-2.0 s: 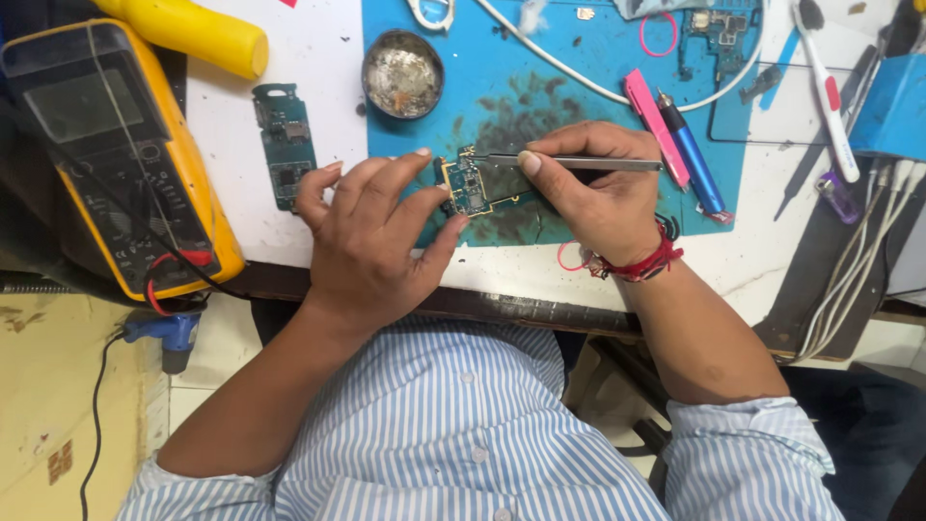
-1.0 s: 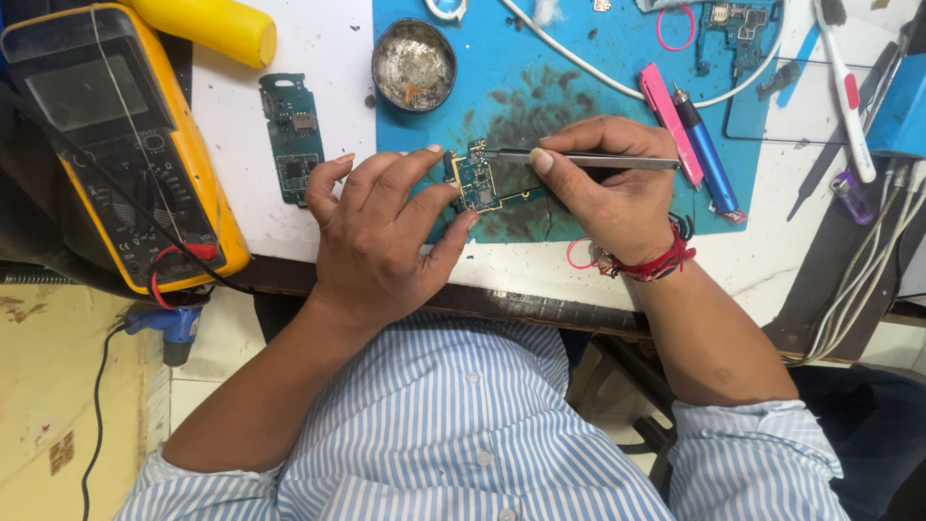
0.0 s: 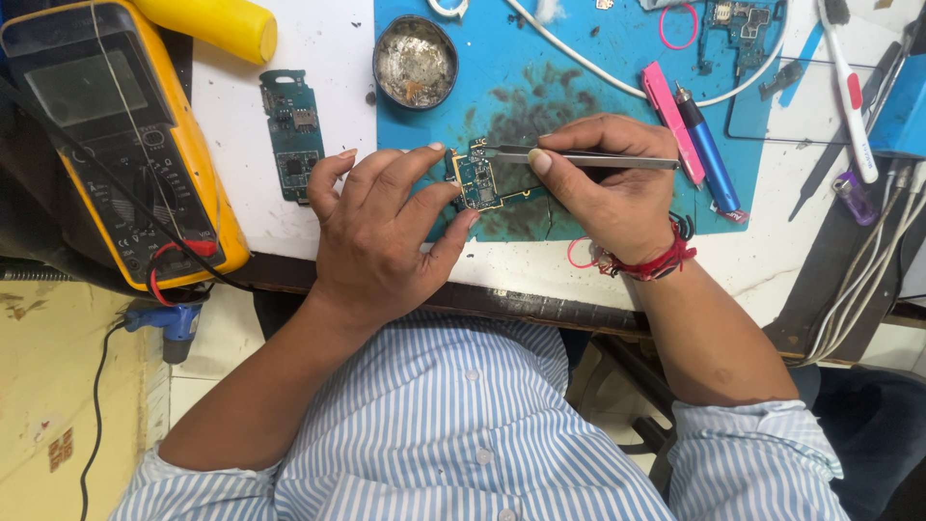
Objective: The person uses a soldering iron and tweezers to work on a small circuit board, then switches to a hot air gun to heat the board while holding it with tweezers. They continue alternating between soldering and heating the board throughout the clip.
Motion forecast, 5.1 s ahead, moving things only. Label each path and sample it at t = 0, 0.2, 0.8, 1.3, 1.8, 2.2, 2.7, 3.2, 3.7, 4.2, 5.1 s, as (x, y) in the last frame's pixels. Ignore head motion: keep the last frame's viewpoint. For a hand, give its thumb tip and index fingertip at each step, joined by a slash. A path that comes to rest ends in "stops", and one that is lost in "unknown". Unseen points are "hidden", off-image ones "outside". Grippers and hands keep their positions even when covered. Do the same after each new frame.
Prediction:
metal tweezers: (583, 159) (583, 158) (585, 159) (585, 160) (621, 139) (570, 216) (426, 352) (399, 348) outside (36, 488) (390, 182)
black soldering iron: hidden hidden hidden hidden hidden hidden hidden hidden hidden (495, 108) (583, 254)
left hand: (470, 217)/(447, 193) (470, 217)/(448, 193) (469, 216)/(447, 192) (470, 217)/(448, 193) (469, 227)/(446, 203) (458, 279)/(448, 259) (398, 328)/(407, 309) (410, 322)/(391, 313) outside (102, 427)/(83, 416) (447, 173)/(428, 162)
right hand: (539, 156)/(547, 142) (540, 156)/(546, 142) (541, 157)/(547, 143) (541, 158)/(548, 147) (584, 133)/(600, 120) (555, 207)/(558, 196) (422, 349)/(409, 339) (497, 247)/(519, 221) unknown

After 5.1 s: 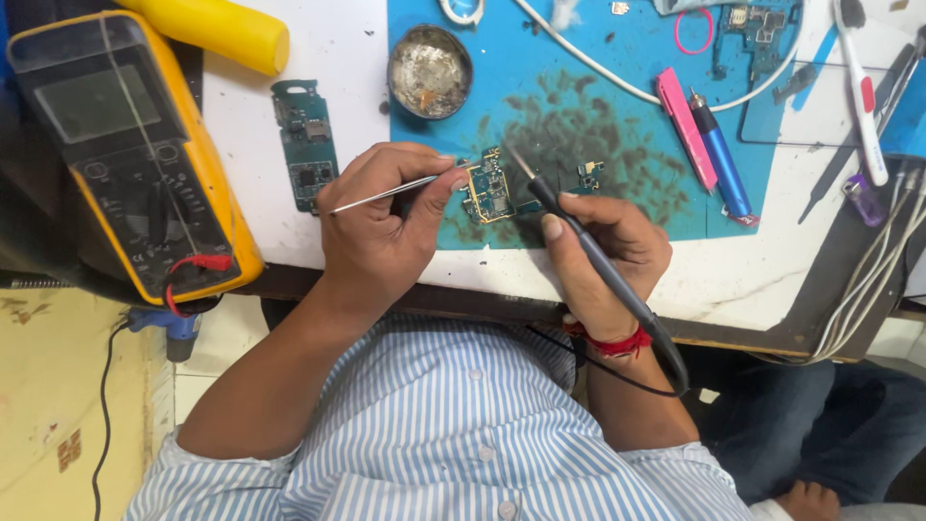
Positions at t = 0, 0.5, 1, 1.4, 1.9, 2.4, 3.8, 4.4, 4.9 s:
metal tweezers: (402, 188) (404, 191) (404, 192) (404, 191) (384, 196) (349, 204) (373, 221) (444, 234) (449, 233)
black soldering iron: (593, 253) (595, 260) (593, 259) (592, 259) (586, 226) (520, 285) (570, 224) (608, 289) (609, 286)
L-shaped circuit board with gold trim: (499, 192) (499, 192) (499, 192) (499, 192) (499, 192) (453, 201) (499, 160) (500, 147) (500, 147)
left hand: (459, 177)/(439, 167) (459, 176)/(446, 166) (461, 176)/(446, 169) (460, 174)/(446, 167) (453, 182)/(435, 166) (409, 192)/(393, 173) (428, 211)/(409, 192) (492, 215)/(476, 204) (497, 219)/(480, 205)
right hand: (556, 222)/(571, 201) (547, 223)/(563, 211) (543, 221)/(561, 210) (544, 223)/(561, 212) (559, 209)/(572, 174) (485, 271)/(495, 244) (521, 206)/(565, 159) (562, 242)/(578, 231) (557, 240)/(574, 236)

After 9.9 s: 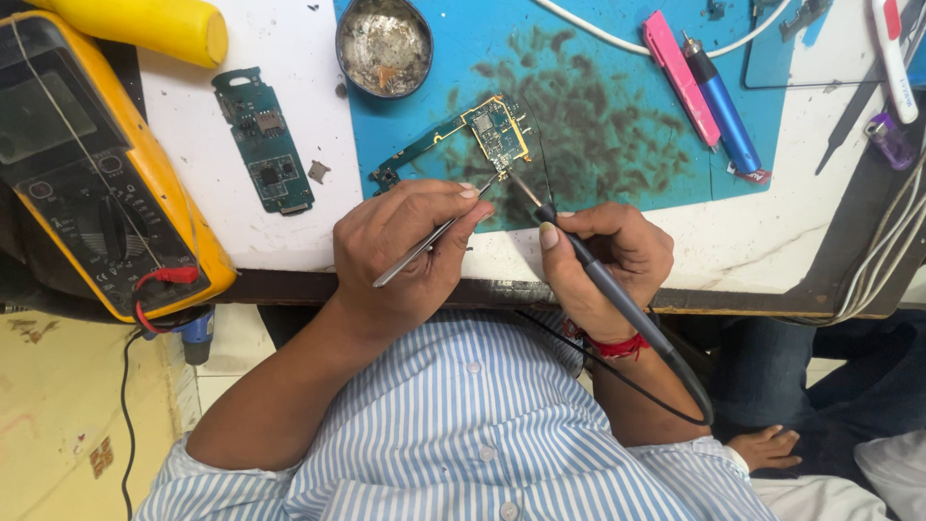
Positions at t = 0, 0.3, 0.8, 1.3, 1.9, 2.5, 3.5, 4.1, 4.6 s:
metal tweezers: (435, 233) (435, 234) (436, 234) (436, 233) (437, 234) (438, 231) (435, 233) (418, 193) (428, 204)
black soldering iron: (606, 284) (607, 284) (592, 275) (593, 276) (590, 276) (588, 274) (598, 277) stops
left hand: (486, 211)/(464, 204) (487, 212)/(466, 202) (487, 209)/(465, 202) (487, 209)/(465, 202) (488, 209)/(467, 203) (488, 209)/(467, 202) (486, 211)/(464, 198) (476, 175)/(467, 157) (485, 182)/(475, 168)

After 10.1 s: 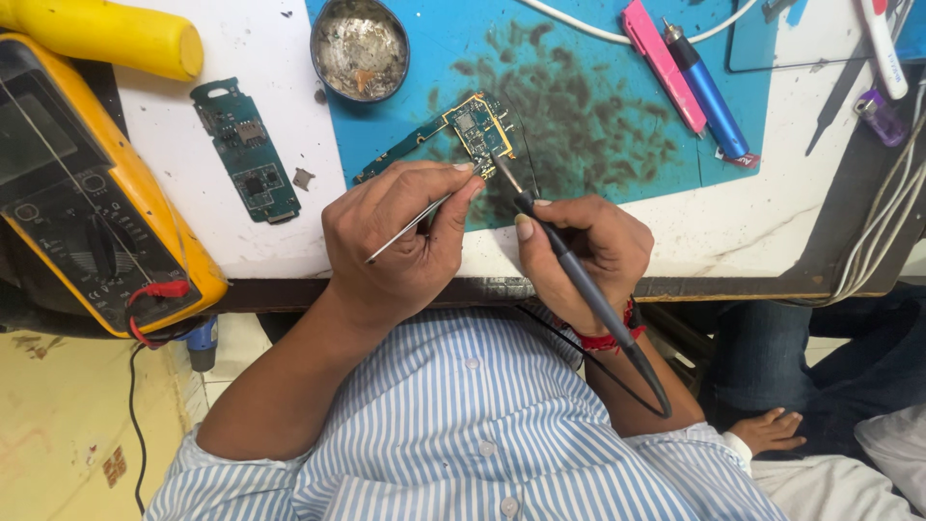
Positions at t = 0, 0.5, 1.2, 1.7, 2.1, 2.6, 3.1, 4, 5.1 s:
metal tweezers: (425, 214) (425, 214) (424, 212) (426, 211) (421, 215) (241, 139) (263, 118) (272, 114) (259, 113)
black soldering iron: (576, 272) (577, 269) (581, 268) (583, 266) (594, 265) (584, 267) (580, 266) stops
left hand: (474, 181)/(459, 176) (474, 181)/(459, 176) (473, 182)/(460, 175) (472, 181)/(458, 174) (472, 182)/(457, 175) (311, 98)/(288, 93) (327, 74)/(306, 66) (330, 71)/(310, 67) (321, 67)/(307, 70)

